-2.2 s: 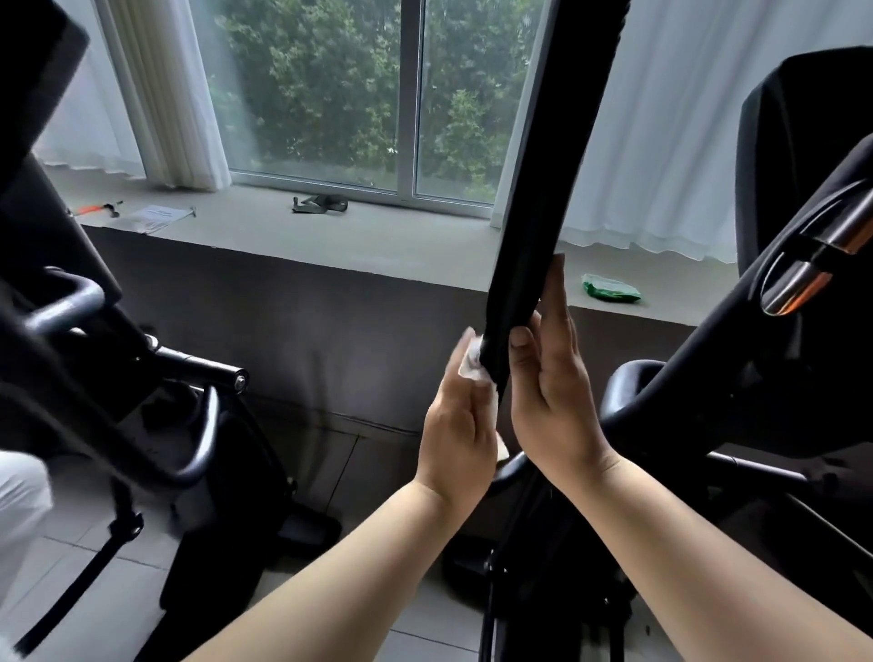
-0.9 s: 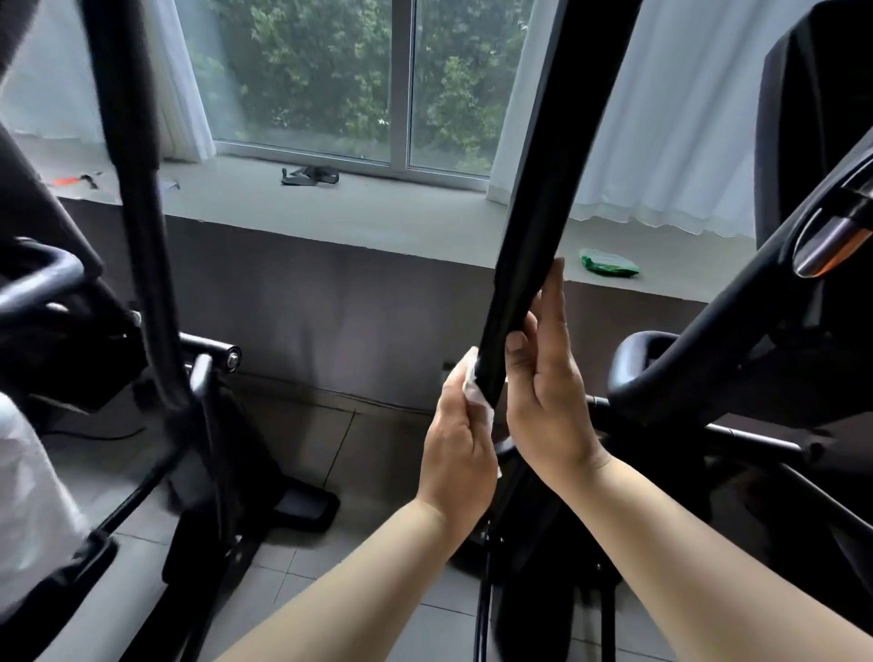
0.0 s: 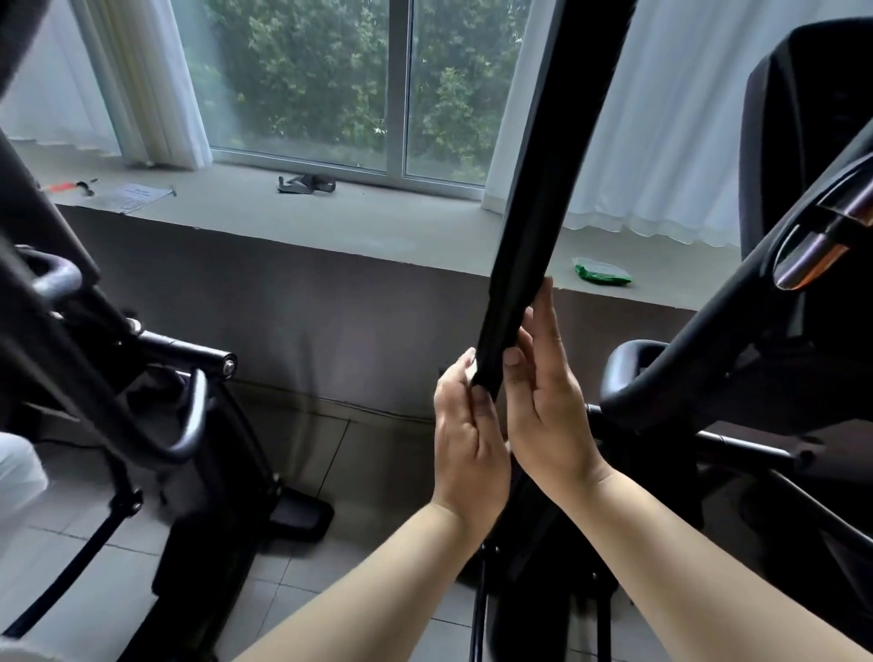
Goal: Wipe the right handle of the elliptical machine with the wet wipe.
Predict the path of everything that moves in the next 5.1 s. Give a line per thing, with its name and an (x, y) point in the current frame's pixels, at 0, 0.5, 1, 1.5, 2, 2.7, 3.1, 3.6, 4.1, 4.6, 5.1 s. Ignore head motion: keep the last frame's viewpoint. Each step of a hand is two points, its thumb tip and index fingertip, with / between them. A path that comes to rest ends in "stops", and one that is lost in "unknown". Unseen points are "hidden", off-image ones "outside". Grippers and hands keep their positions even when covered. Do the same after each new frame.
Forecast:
white wet wipe: (472, 371) (492, 333) (483, 364) (479, 369) (476, 398) (456, 452) (459, 447) (462, 423) (484, 426) (493, 363) (490, 373)
left hand: (478, 376)/(480, 348) (486, 349)/(465, 303) (485, 373)/(459, 333) (481, 385)/(446, 337) (473, 413)/(461, 370) (462, 478)/(470, 431) (464, 466)/(467, 423) (456, 428)/(456, 395) (477, 437)/(456, 389) (509, 375)/(450, 335) (500, 387)/(456, 346)
right hand: (510, 349)/(545, 281) (534, 296)/(539, 281) (527, 294)/(571, 238) (516, 305)/(558, 251) (500, 351)/(540, 295) (493, 392)/(520, 340) (491, 404)/(515, 352) (490, 417)/(504, 370) (496, 430)/(494, 386) (538, 346)/(532, 306) (519, 357)/(492, 303)

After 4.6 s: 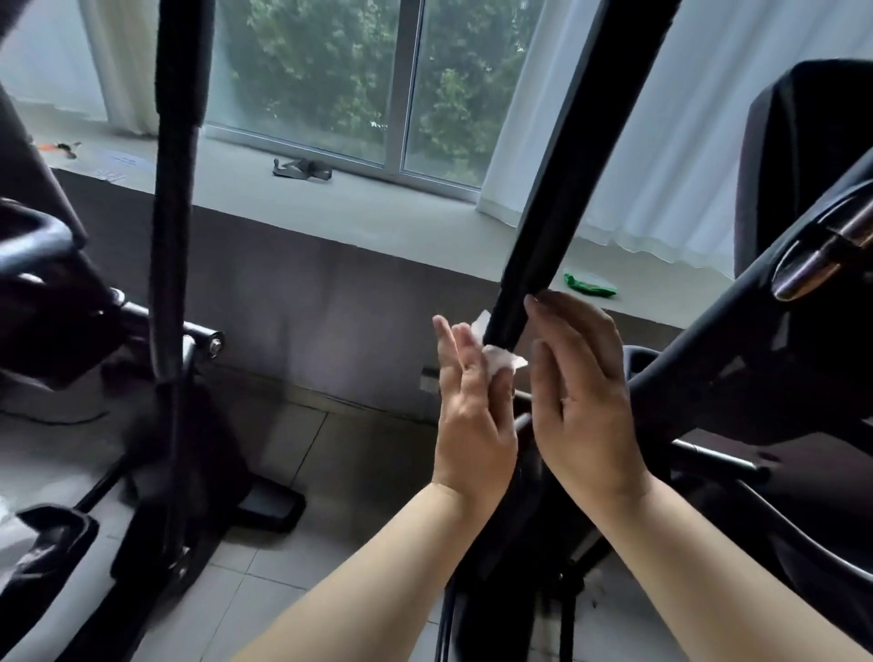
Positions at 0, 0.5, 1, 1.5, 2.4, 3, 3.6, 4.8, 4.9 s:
white wet wipe: (495, 355) (491, 365) (470, 412) (462, 432) (464, 443) (464, 441) (467, 428) (476, 438) (480, 428)
left hand: (510, 368)/(454, 326) (501, 378)/(458, 337) (477, 421)/(444, 382) (470, 441)/(434, 402) (464, 449)/(433, 423) (466, 448)/(430, 420) (476, 425)/(445, 386) (482, 404)/(492, 375) (478, 404)/(491, 378)
right hand: (544, 340)/(540, 301) (522, 351)/(501, 295) (519, 366)/(493, 302) (512, 378)/(490, 310) (486, 402)/(462, 356) (481, 405)/(460, 361) (497, 458)/(496, 443) (475, 446)/(452, 433) (465, 428)/(457, 428)

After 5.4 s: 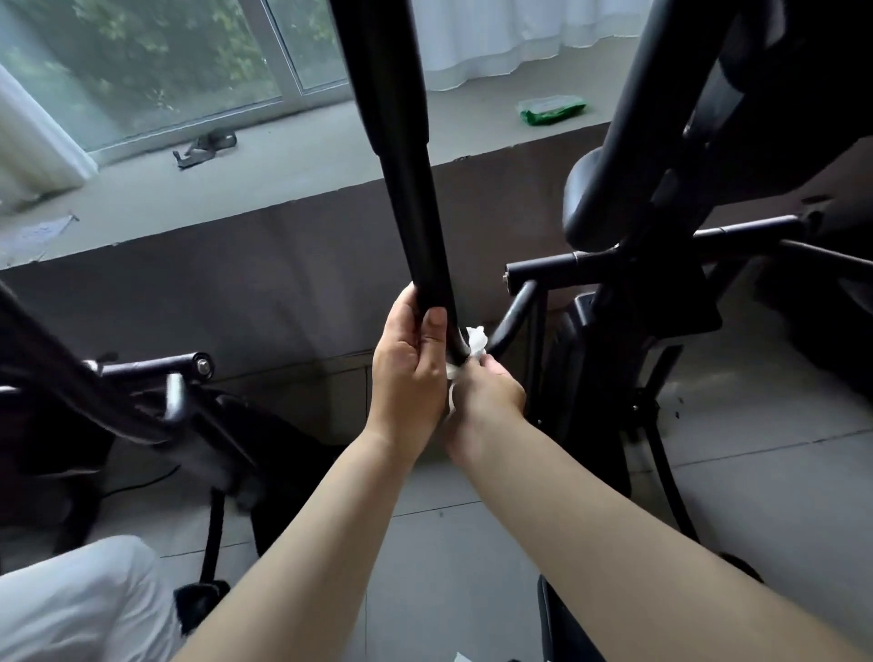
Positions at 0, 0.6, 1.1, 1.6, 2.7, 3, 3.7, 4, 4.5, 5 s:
white wet wipe: (473, 344) (477, 344) (488, 349) (483, 351) (479, 350) (479, 352) (484, 356) (488, 356) (490, 353) (478, 358)
left hand: (431, 309)/(428, 282) (441, 331)/(433, 275) (461, 332)/(468, 317) (460, 363)/(463, 335) (453, 361)/(461, 337) (453, 364)/(465, 336) (456, 371)/(464, 341) (451, 387)/(462, 342) (456, 383)/(462, 341) (472, 359)/(472, 330)
right hand: (460, 349)/(450, 338) (476, 357)/(457, 341) (490, 352)/(481, 337) (482, 360)/(475, 342) (498, 353)/(486, 357) (489, 359)/(482, 338) (502, 356)/(490, 356) (492, 359)/(481, 361) (493, 347)/(493, 356) (481, 349)/(468, 354)

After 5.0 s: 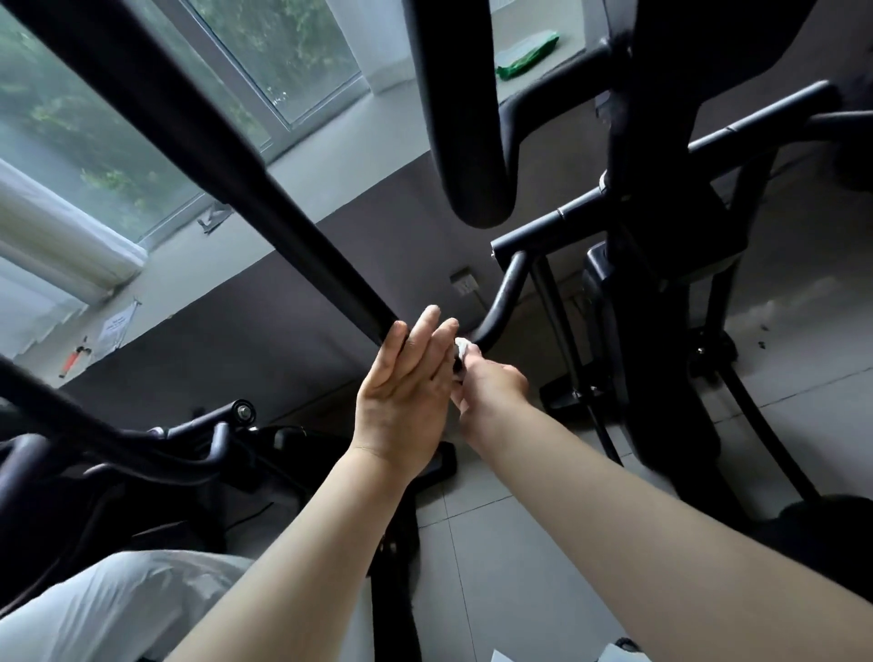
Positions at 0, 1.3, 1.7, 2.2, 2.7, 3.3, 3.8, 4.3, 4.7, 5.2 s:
white wet wipe: (461, 354) (291, 245) (212, 141) outside outside hidden outside hidden hidden hidden
left hand: (437, 361)/(438, 329) (222, 251)/(182, 197) (160, 142)/(108, 89) outside outside unknown
right hand: (460, 345)/(452, 351) (250, 231)/(245, 217) (181, 131)/(164, 111) outside outside outside unknown

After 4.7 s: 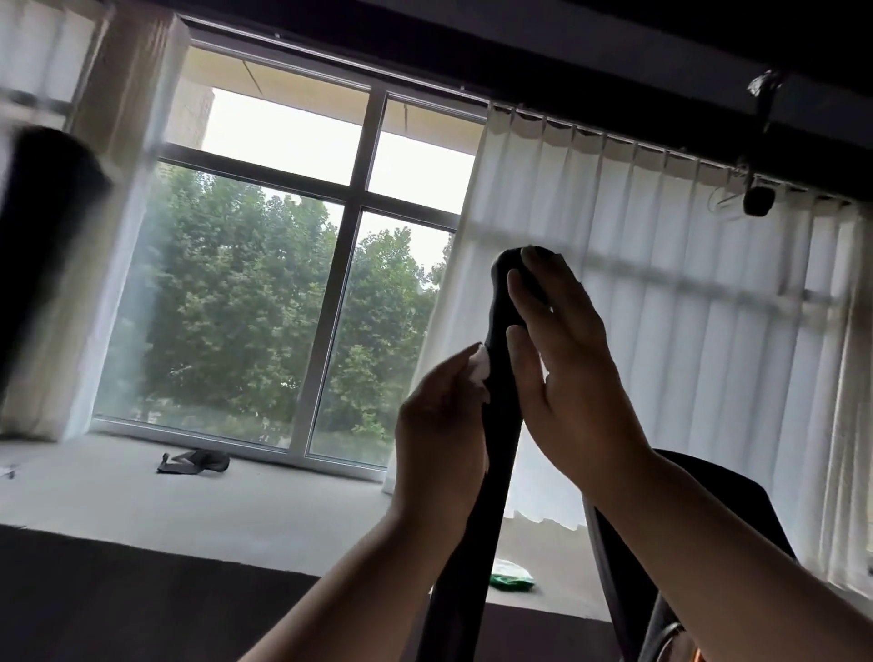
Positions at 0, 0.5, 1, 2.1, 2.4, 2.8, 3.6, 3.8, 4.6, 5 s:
white wet wipe: (479, 370) (485, 327) (469, 388) (449, 475) (437, 535) (427, 595) (423, 617) outside outside (424, 652)
left hand: (478, 364)/(493, 348) (476, 331)/(485, 337) (458, 395)/(465, 403) (448, 476)/(457, 526) (436, 557)/(447, 586) (417, 629)/(439, 618) (414, 641)/(430, 622) outside outside outside/(416, 644)
right hand: (519, 327)/(522, 270) (507, 323)/(512, 263) (495, 351)/(493, 297) (467, 419)/(463, 382) (455, 465)/(450, 432) (448, 496)/(446, 464) (429, 562)/(430, 538) (423, 599)/(420, 574) (426, 610)/(426, 594) (428, 602)/(424, 553)

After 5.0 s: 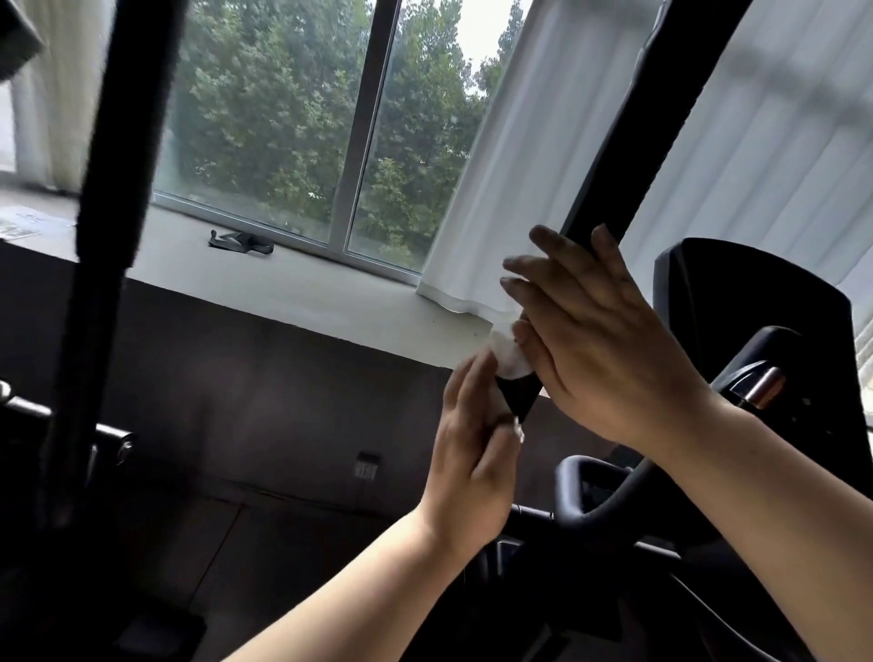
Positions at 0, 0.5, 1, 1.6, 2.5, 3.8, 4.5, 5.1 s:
white wet wipe: (506, 358) (491, 381) (487, 374) (488, 369) (473, 438) hidden (719, 430) (609, 503)
left hand: (499, 414)/(498, 353) (481, 396)/(492, 399) (481, 395)/(495, 372) (475, 384)/(488, 361) (468, 451)/(466, 416) (490, 435)/(478, 384) (672, 453)/(692, 403) (589, 594)/(588, 475)
right hand: (526, 309)/(519, 275) (524, 312)/(521, 284) (519, 312)/(518, 289) (518, 293)/(526, 275) (507, 322)/(520, 319) (508, 382)/(493, 348) (732, 513)/(744, 460) (621, 539)/(614, 501)

